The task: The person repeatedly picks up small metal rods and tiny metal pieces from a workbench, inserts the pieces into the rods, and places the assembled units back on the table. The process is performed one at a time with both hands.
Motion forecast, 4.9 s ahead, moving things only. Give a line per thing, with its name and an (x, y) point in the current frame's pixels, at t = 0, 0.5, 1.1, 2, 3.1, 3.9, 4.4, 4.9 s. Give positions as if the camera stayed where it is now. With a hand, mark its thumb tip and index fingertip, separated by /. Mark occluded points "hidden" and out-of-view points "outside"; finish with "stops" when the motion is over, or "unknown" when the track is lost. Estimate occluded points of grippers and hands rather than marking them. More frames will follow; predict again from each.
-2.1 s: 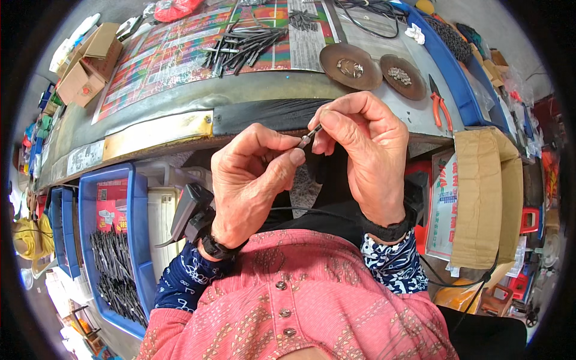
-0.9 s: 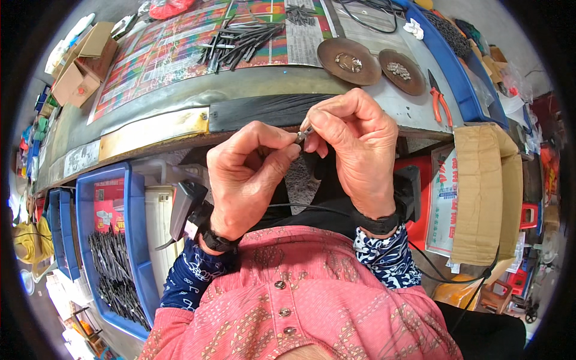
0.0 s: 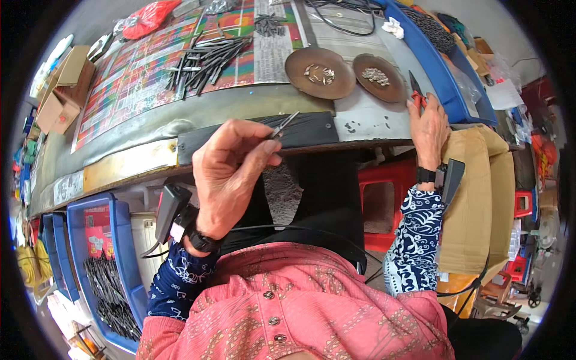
orange-handled pliers: (418, 96) (421, 80) (288, 126) (426, 97) (424, 97) (416, 95) (425, 99) (425, 99)
dark slotted metal rod: (275, 134) (262, 118) (242, 131) (209, 147) hidden (120, 121) (114, 125) (106, 131)
short metal tip piece: (290, 120) (287, 110) (284, 114) (241, 130) hidden (127, 110) hidden hidden
left hand: (271, 146)/(269, 134) (272, 133)/(268, 123) (271, 136)/(264, 129) (216, 150)/(219, 141) (241, 136)/(244, 131) (120, 123)/(118, 121) (142, 114)/(141, 109) (171, 92)/(170, 88)
right hand: (411, 102)/(428, 97) (427, 97)/(437, 90) (303, 133)/(307, 119) (419, 101)/(428, 108) (418, 102)/(428, 105) (408, 98)/(418, 96) (328, 100)/(341, 77) (327, 97)/(335, 79)

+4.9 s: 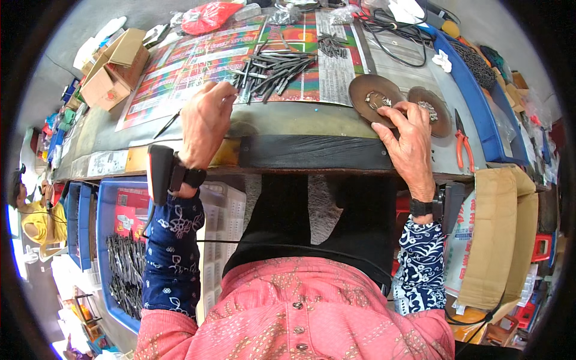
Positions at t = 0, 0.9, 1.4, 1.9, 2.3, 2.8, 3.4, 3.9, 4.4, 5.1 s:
dark slotted metal rod: hidden (246, 66) (255, 77) (297, 163) (316, 170) (332, 180) (326, 178) (326, 178) (328, 179) (344, 168)
tiny silver metal pin: hidden hidden (379, 128) (356, 153) (342, 171) (337, 173) (334, 174) hidden hidden hidden
left hand: (231, 96)/(231, 92) (242, 73)/(236, 70) (251, 85)/(250, 87) (303, 142)/(316, 140) (317, 176)/(321, 168) (334, 196)/(333, 187) (325, 197)/(321, 181) (323, 197)/(321, 180) (324, 196)/(323, 181) (337, 179)/(336, 170)
right hand: (375, 126)/(383, 110) (385, 130)/(388, 125) (383, 132)/(388, 130) (360, 157)/(366, 153) (348, 176)/(356, 170) (343, 176)/(351, 170) (340, 178)/(346, 174) (336, 177)/(339, 168) (340, 175)/(342, 169) (348, 170)/(349, 158)

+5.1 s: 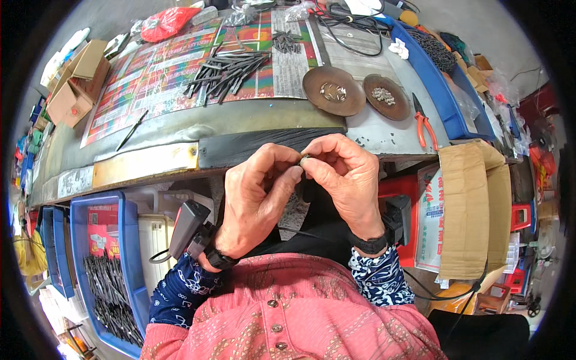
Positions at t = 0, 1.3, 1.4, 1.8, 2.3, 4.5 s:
dark slotted metal rod: (301, 161) (291, 147) (289, 147) (295, 150) (297, 160) (291, 164)
left hand: (296, 172)/(295, 163) (282, 156)/(291, 141) (283, 159)/(290, 141) (285, 163)/(290, 150) (292, 170)/(296, 158) (285, 175)/(287, 162)
right hand: (305, 163)/(305, 151) (373, 110)/(385, 95) (375, 108)/(386, 97) (380, 108)/(383, 106) (304, 171)/(308, 158) (298, 152)/(314, 128)

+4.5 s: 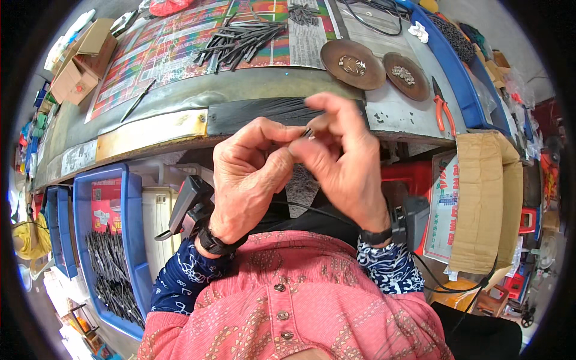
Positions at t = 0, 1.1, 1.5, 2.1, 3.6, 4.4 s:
dark slotted metal rod: (304, 135) (274, 105) (280, 108) (281, 110) (275, 105) (295, 127)
short metal tip piece: hidden hidden hidden (317, 18) (331, 30) (313, 118)
left hand: (297, 147)/(300, 133) (270, 110)/(273, 105) (273, 116)/(275, 106) (274, 119)/(276, 107) (270, 113)/(271, 108) (288, 133)/(287, 130)
right hand: (313, 123)/(331, 99) (338, 35)/(344, 35) (322, 20)/(325, 19) (331, 32)/(329, 29) (338, 38)/(332, 29) (323, 103)/(320, 98)

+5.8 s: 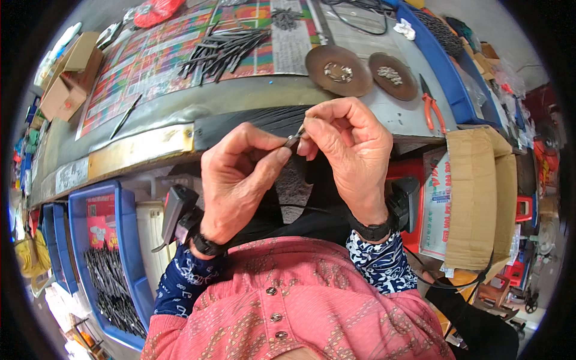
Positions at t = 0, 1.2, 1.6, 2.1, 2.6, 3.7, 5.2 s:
orange-handled pliers: (428, 100) (431, 83) (356, 79) (370, 88) (432, 95) (431, 97) (425, 97)
dark slotted metal rod: (291, 142) (279, 107) (279, 109) (279, 107) (258, 125) (247, 123) (134, 110)
short metal tip piece: (301, 130) (290, 94) (292, 97) (293, 95) (283, 107) (259, 115) hidden
left hand: (284, 154)/(281, 148) (278, 118)/(275, 109) (281, 118)/(275, 112) (280, 117)/(277, 108) (259, 130)/(261, 120) (237, 137)/(242, 133) (179, 75)/(182, 69)
right hand: (314, 119)/(319, 113) (433, 105)/(443, 99) (374, 110)/(369, 88) (364, 110)/(370, 99) (425, 101)/(433, 108) (424, 103)/(436, 106) (419, 102)/(432, 97)

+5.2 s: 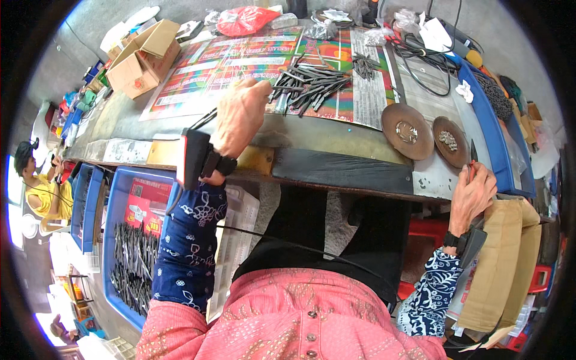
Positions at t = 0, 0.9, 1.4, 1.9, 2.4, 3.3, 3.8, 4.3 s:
dark slotted metal rod: hidden (295, 87) (300, 137) (332, 160) (345, 175) (363, 201) (366, 194) (366, 192)
tiny silver metal pin: hidden hidden hidden hidden (401, 157) (374, 193) (375, 189) hidden
left hand: (262, 97)/(267, 93) (281, 94)/(284, 87) (300, 137)/(299, 130) (332, 165)/(332, 158) (348, 180)/(343, 174) (363, 211)/(361, 204) (365, 209)/(359, 202) (363, 207)/(361, 195)
right hand: (467, 168)/(479, 164) (405, 159)/(417, 141) (400, 157)/(411, 140) (402, 153)/(407, 149) (404, 161)/(410, 158) (379, 195)/(382, 187) stops

